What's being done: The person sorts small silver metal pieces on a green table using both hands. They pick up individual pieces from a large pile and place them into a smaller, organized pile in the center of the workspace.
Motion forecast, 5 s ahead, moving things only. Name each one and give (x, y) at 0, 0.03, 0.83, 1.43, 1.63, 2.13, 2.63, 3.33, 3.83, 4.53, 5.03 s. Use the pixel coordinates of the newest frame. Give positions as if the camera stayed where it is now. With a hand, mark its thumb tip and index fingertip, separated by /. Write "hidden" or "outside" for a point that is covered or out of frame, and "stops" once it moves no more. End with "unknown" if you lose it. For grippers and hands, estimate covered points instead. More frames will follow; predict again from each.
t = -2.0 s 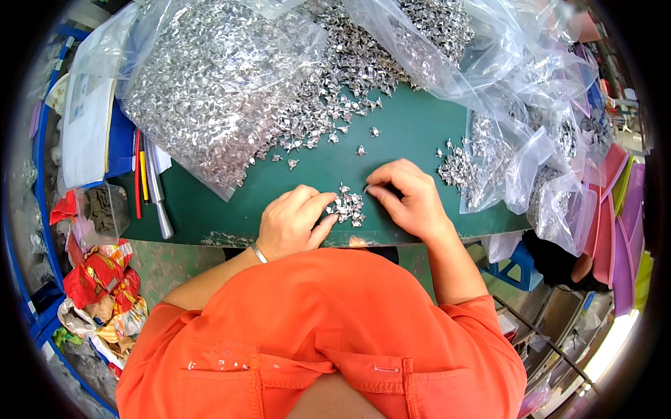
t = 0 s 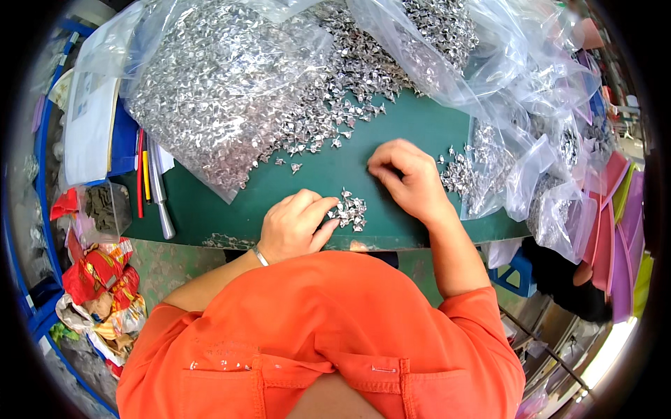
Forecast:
small silver metal piece: hidden hidden (349, 170) (349, 170) (349, 170) (365, 165) (371, 165) hidden hidden hidden hidden
small silver metal piece: hidden hidden (365, 157) (366, 179) (353, 183) stops
right hand: (375, 166)/(373, 160) (372, 172)/(369, 166) (371, 162)/(375, 158) (375, 182)/(375, 177) (365, 174)/(364, 171) (377, 167)/(377, 164) (383, 174)/(381, 171) (349, 151)/(347, 149) (352, 156)/(351, 150) (361, 147)/(346, 140) (409, 135)/(394, 119)

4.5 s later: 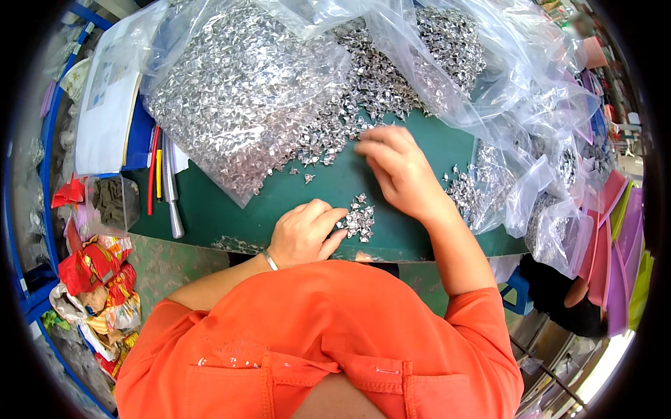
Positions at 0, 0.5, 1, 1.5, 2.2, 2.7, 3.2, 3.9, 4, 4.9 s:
small silver metal piece: hidden (372, 171) (372, 171) (387, 167) (370, 208) hidden hidden hidden hidden hidden
small silver metal piece: hidden hidden hidden hidden (381, 168) (381, 168) (381, 193) hidden hidden hidden
right hand: (371, 162)/(358, 155) (417, 154)/(403, 138) (387, 162)/(382, 149) (391, 168)/(391, 158) (378, 204)/(378, 199) (389, 168)/(388, 160) (381, 191)/(379, 187) (407, 150)/(406, 145) (388, 162)/(390, 154) (402, 144)/(384, 129)

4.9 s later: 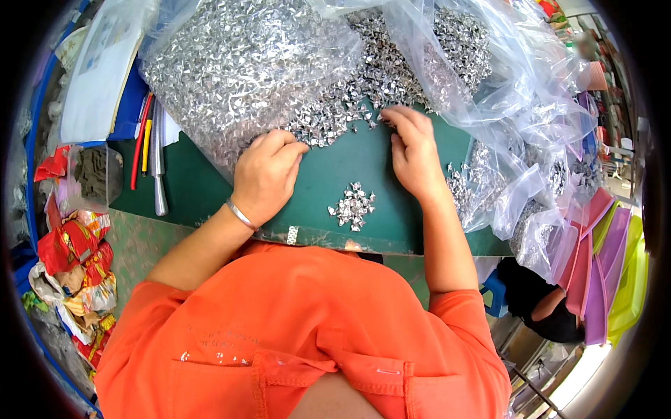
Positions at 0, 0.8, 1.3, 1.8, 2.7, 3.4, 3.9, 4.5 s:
small silver metal piece: hidden (378, 158) (375, 178) (369, 192) hidden hidden hidden hidden
right hand: (399, 136)/(384, 119) (401, 163)/(401, 158) (387, 180)/(385, 177) (374, 188)/(375, 184) (378, 177)/(379, 169) (387, 164)/(389, 161) (395, 170)/(400, 162) (376, 177)/(374, 171)

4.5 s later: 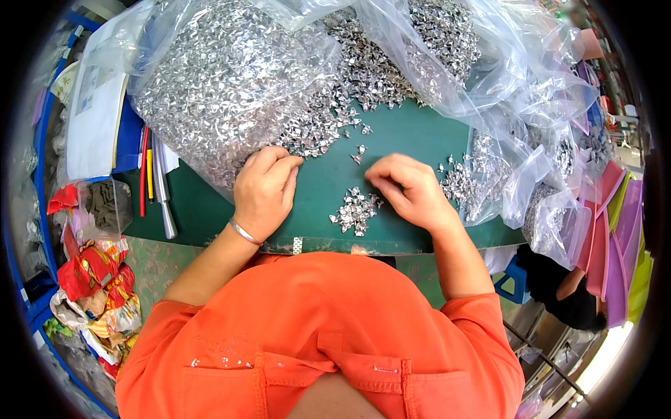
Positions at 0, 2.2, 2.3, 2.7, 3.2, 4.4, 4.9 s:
small silver metal piece: hidden (368, 129) (368, 129) (364, 137) (365, 150) (411, 178) hidden
right hand: (376, 178)/(373, 173) (377, 169)/(374, 161) (369, 187)/(366, 180) (370, 142)/(367, 138) (373, 154)/(369, 149) (408, 181)/(418, 152) (444, 176)/(436, 159)

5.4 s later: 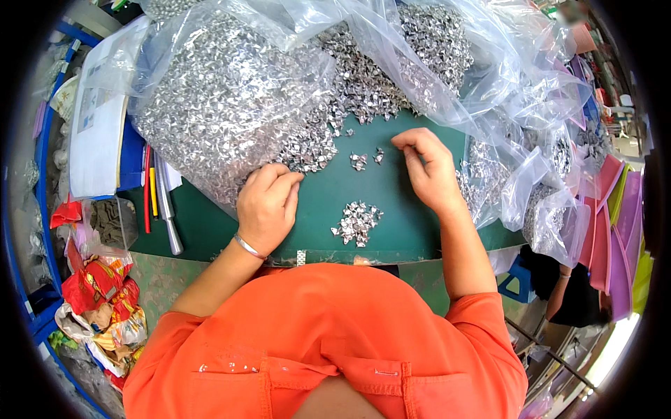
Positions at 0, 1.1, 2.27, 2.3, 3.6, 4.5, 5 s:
small silver metal piece: (377, 159) (370, 180) hidden hidden hidden hidden hidden
small silver metal piece: (380, 151) (380, 151) (365, 156) (365, 156) (375, 185) hidden hidden
right hand: (405, 153)/(393, 144) (375, 183)/(378, 175) (375, 177)/(373, 170) (376, 170)/(375, 163) (375, 191)/(378, 179) (368, 175)/(367, 168) (379, 188)/(377, 183)

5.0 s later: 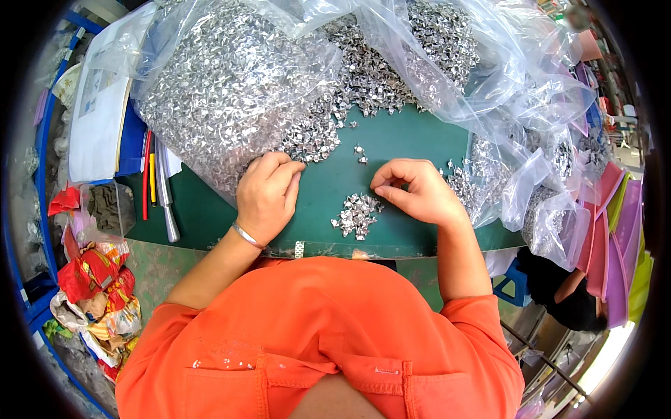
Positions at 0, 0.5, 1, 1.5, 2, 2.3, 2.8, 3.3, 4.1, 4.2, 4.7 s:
small silver metal piece: (359, 150) (359, 150) (359, 150) (360, 164) (361, 183) hidden hidden hidden hidden hidden hidden
right hand: (381, 182)/(379, 177) (379, 170)/(379, 166) (377, 186)/(376, 181) (367, 165)/(365, 164) (365, 191)/(362, 180) (343, 176)/(319, 163) (389, 147)/(376, 138) (382, 171)/(379, 169) (363, 185)/(352, 175) (365, 200)/(349, 194) (380, 159)/(377, 152)

